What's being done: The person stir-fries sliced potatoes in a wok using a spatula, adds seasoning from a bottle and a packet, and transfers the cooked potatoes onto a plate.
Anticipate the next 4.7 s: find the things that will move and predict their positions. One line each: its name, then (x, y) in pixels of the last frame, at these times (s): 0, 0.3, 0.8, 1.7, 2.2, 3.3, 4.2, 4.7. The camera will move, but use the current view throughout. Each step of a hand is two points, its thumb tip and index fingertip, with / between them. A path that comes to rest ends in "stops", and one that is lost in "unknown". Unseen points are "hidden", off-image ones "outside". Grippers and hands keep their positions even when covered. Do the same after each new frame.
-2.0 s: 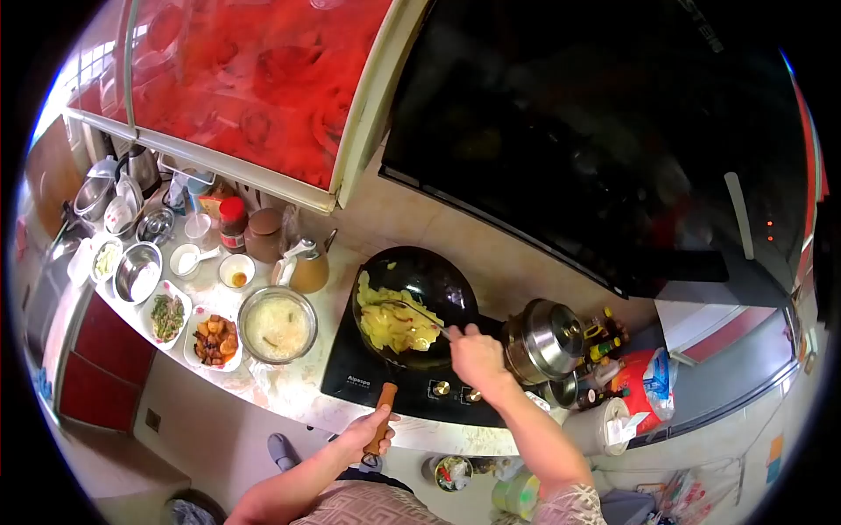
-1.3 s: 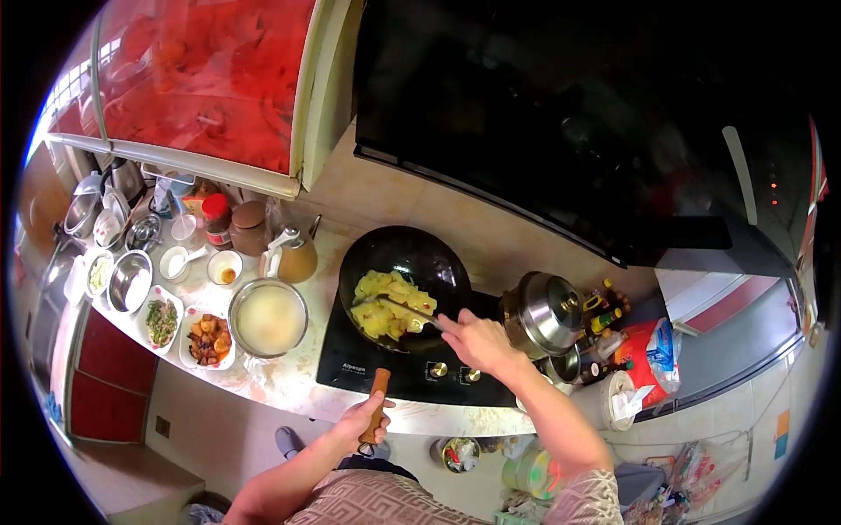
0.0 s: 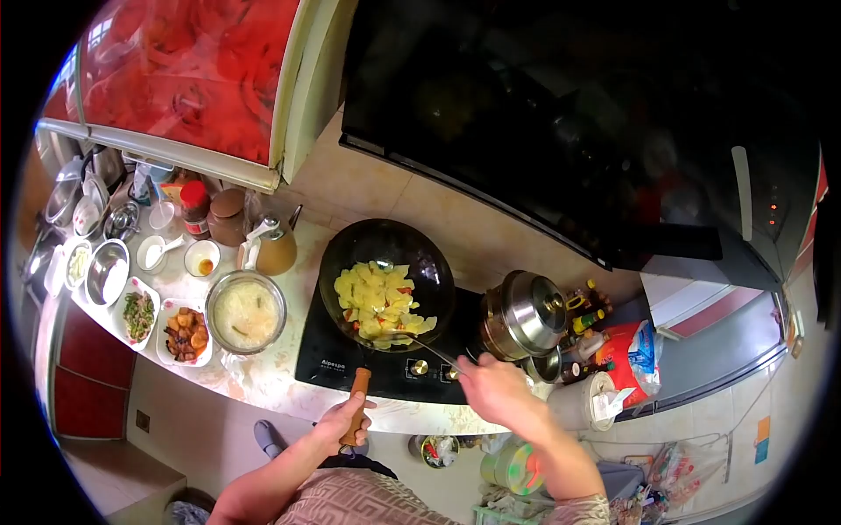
metal spatula: (431, 350) (430, 343) (409, 348) (465, 330) (416, 315) (411, 285) (409, 307) (412, 296)
right hand: (470, 379)/(466, 367) (471, 369)/(469, 356) (450, 378)/(452, 371) (501, 358)/(495, 346) (445, 351)/(444, 336) (441, 321)/(445, 318) (431, 336)/(443, 336) (424, 329)/(430, 322)

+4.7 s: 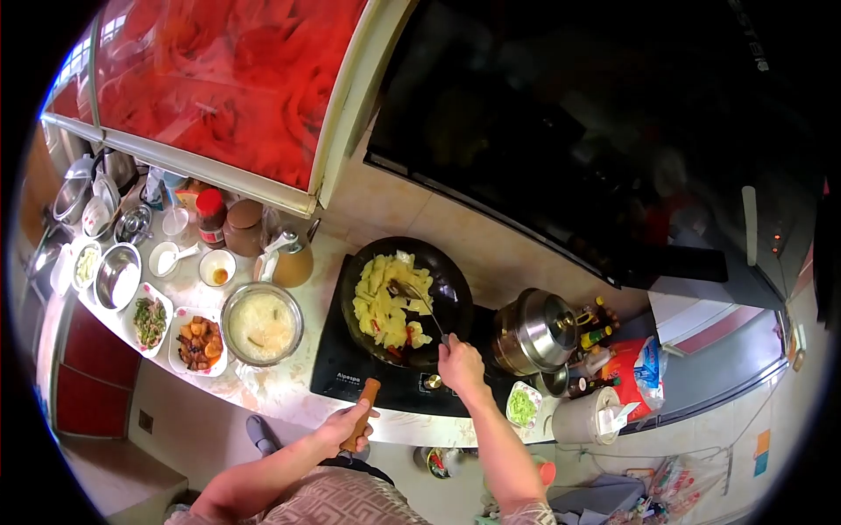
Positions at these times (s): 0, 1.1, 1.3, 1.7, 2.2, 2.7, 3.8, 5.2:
metal spatula: (431, 314) (419, 324) (440, 354) (434, 347) (440, 365) (469, 310) (421, 319) (433, 323)
right hand: (442, 346)/(448, 339) (434, 364)/(441, 352) (458, 391)/(463, 370) (457, 384)/(462, 373) (463, 404)/(467, 387) (489, 347)/(491, 351) (441, 336)/(449, 353) (450, 359)/(459, 342)

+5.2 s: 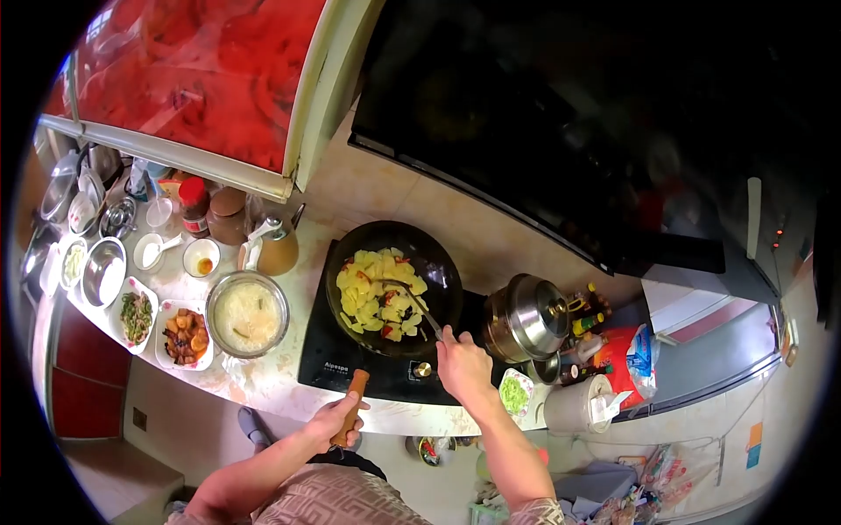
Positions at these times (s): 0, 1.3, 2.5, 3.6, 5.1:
metal spatula: (422, 311) (417, 312) (414, 301) (402, 299) (417, 297)
right hand: (439, 348)/(449, 330) (443, 356)/(441, 332) (439, 342)/(435, 321) (418, 333)/(425, 322) (443, 307)/(457, 321)

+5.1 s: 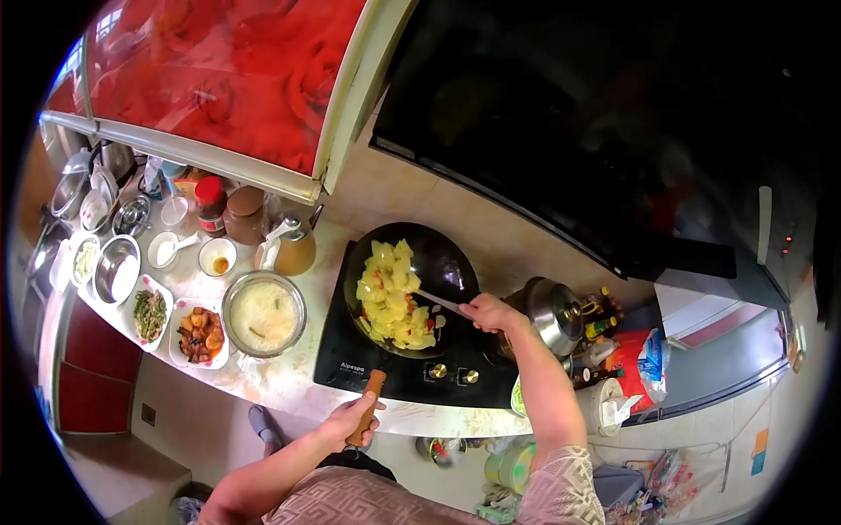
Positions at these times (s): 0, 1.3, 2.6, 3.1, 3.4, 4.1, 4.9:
metal spatula: (435, 299) (456, 301) (418, 308) (440, 323) (439, 327) (453, 350) (439, 313)
right hand: (461, 309)/(474, 323) (492, 330)/(505, 330) (440, 327)/(441, 341) (451, 374)/(462, 371) (447, 377)/(457, 381) (493, 379)/(493, 362) (471, 351)/(473, 329)

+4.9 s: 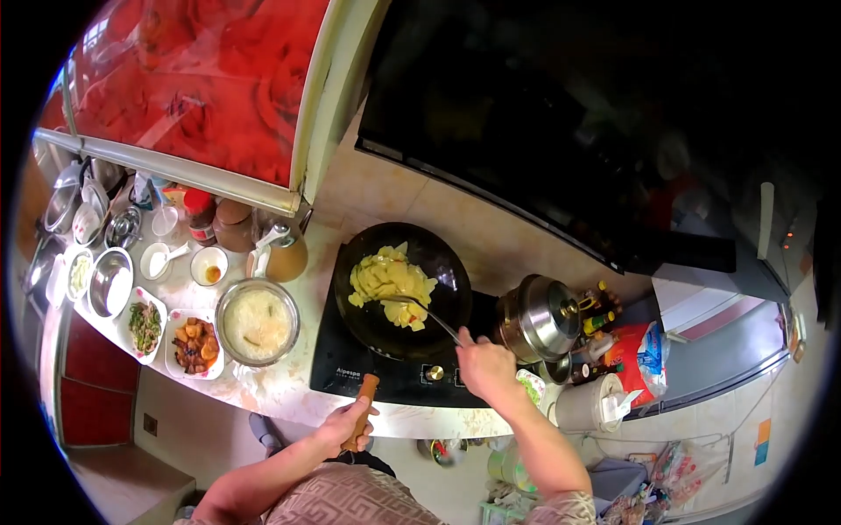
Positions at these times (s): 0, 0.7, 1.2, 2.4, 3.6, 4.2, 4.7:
metal spatula: (432, 316) (472, 294) (438, 300) (419, 351) (433, 302) (437, 272) (436, 340)
right hand: (466, 354)/(467, 331) (497, 321)/(505, 321) (473, 331)/(488, 330) (443, 391)/(452, 370) (446, 338)/(454, 325) (459, 292)/(464, 306) (476, 372)/(478, 353)

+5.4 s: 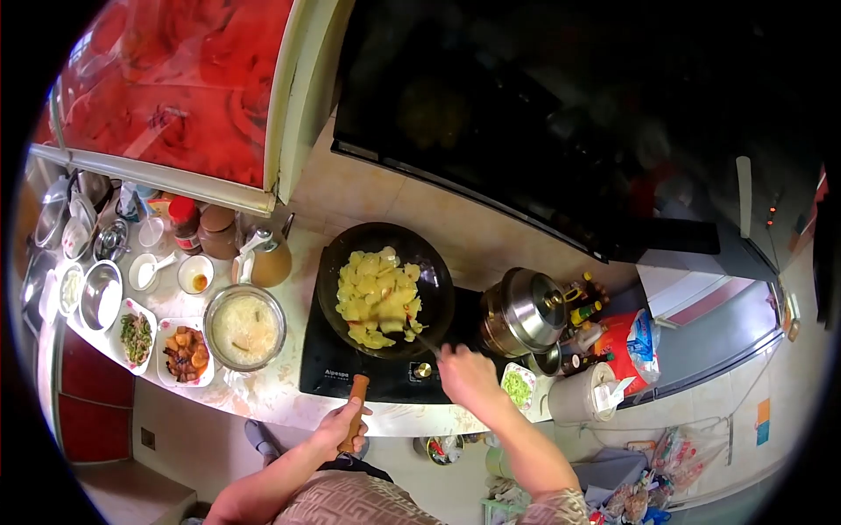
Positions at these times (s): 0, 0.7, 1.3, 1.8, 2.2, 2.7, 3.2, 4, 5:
metal spatula: (418, 336) (426, 317) (447, 288) (413, 289) (420, 337) (413, 297) (400, 332) (438, 309) (408, 302)
right hand: (450, 365)/(453, 360) (459, 347)/(463, 331) (480, 324)/(481, 326) (440, 314)/(454, 318) (447, 346)/(465, 356) (444, 322)/(458, 326) (422, 340)/(428, 353) (464, 319)/(477, 318) (428, 317)/(440, 329)

